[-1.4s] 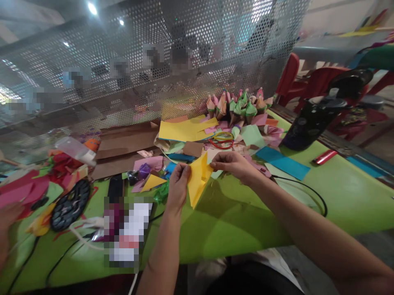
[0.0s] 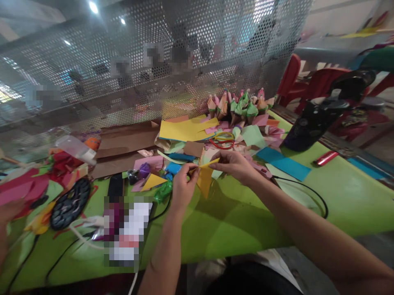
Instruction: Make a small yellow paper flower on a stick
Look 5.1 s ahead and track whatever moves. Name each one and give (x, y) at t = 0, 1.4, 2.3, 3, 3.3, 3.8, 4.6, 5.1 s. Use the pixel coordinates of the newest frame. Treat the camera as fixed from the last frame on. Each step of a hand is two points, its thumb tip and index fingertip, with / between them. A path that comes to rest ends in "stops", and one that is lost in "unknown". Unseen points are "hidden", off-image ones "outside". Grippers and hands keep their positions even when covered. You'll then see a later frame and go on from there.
left hand: (199, 169)/(199, 169) (205, 172)/(207, 173) unknown

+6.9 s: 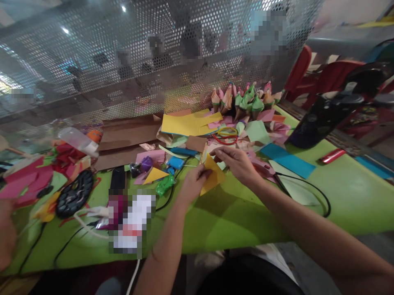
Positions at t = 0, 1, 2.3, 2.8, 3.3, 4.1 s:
folded yellow paper flower piece: hidden (206, 155) (202, 166) (208, 172) (208, 166) (209, 156)
right hand: (214, 153)/(212, 159) (213, 155)/(219, 158) (208, 162)/(211, 164) (209, 163)/(210, 163) (211, 156)/(213, 158) (218, 153)/(218, 146)

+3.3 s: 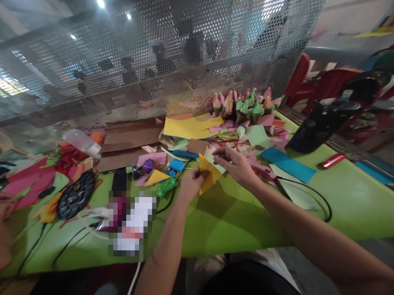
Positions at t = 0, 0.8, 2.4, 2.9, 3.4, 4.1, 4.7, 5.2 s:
folded yellow paper flower piece: (209, 168) (210, 159) (210, 170) (213, 176) (211, 173) (209, 167) (205, 168) (207, 172)
right hand: (213, 159)/(214, 160) (219, 156)/(219, 149) (208, 165)/(210, 166) (210, 163)/(214, 166) (216, 156)/(219, 160) (219, 160)/(216, 163) (211, 168)/(213, 165) (214, 167)/(212, 163)

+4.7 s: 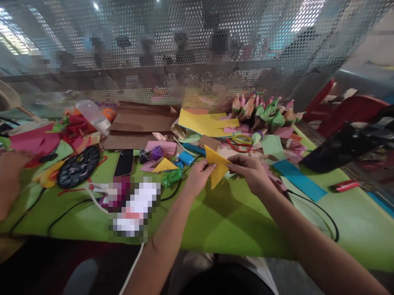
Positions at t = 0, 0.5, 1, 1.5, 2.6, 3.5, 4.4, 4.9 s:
left hand: (218, 166)/(219, 166) (219, 165)/(224, 167) (212, 159)/(223, 169) (225, 167)/(218, 167) (224, 165)/(217, 167) (219, 161)/(213, 165) (216, 163)/(217, 172) (220, 169)/(218, 171)
right hand: (225, 166)/(225, 164) (227, 166)/(225, 162) (230, 166)/(224, 166) (228, 163)/(227, 161) (227, 160)/(234, 169) (223, 166)/(228, 168) (219, 167)/(227, 170) (223, 163)/(225, 165)

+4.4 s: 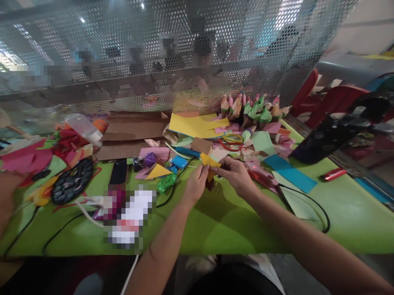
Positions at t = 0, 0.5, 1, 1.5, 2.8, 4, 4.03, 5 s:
folded yellow paper flower piece: (209, 165) (216, 168) (213, 165) (215, 168) (217, 165) stops
left hand: (207, 165)/(209, 173) (212, 171)/(211, 172) (210, 170)/(209, 173) (212, 170)/(211, 173) (211, 170)/(210, 175) (212, 166)/(216, 167) (212, 166)/(216, 167) (209, 169)/(212, 172)
right hand: (210, 169)/(219, 171) (213, 165)/(216, 166) (217, 162)/(217, 163) (217, 161)/(221, 160) (216, 160)/(216, 164) (216, 162)/(219, 162) (216, 161)/(219, 162) (216, 162)/(215, 161)

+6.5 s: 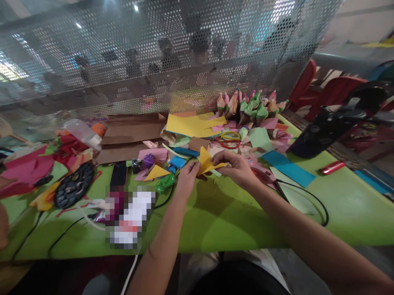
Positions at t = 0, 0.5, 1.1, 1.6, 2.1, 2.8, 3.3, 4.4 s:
folded yellow paper flower piece: (207, 163) (207, 161) (210, 159) (212, 163) (214, 161) (213, 164) (208, 159) (218, 153)
left hand: (202, 161)/(205, 166) (205, 162)/(206, 168) (205, 167)/(208, 169) (208, 169)/(211, 172) (211, 167)/(213, 173) (211, 170)/(214, 173) (202, 163)/(204, 171) (159, 172)/(160, 171)
right hand: (218, 169)/(215, 166) (209, 168)/(212, 162) (210, 164)/(217, 157) (210, 164)/(212, 158) (214, 159)/(218, 158) (213, 158)/(218, 161) (208, 164)/(215, 166) (218, 157)/(221, 155)

